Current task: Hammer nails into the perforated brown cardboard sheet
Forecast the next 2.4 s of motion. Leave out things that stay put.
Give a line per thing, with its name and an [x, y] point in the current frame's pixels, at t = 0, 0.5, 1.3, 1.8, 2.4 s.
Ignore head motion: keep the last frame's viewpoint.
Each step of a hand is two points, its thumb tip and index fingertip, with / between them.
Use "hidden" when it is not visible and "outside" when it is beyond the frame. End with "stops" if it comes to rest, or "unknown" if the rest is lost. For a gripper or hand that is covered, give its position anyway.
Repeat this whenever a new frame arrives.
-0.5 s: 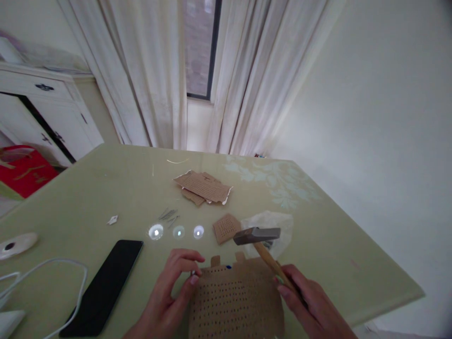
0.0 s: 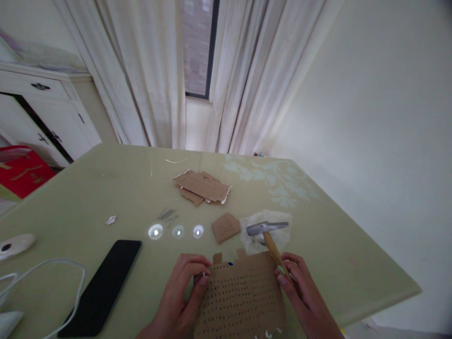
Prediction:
small metal nail: [204, 273] [208, 271] [201, 263] [202, 268] [205, 269]
left hand: [202, 277]/[209, 276] [205, 273]/[211, 273] [204, 265]/[207, 269] [202, 270]/[206, 273] [203, 271]/[208, 276]

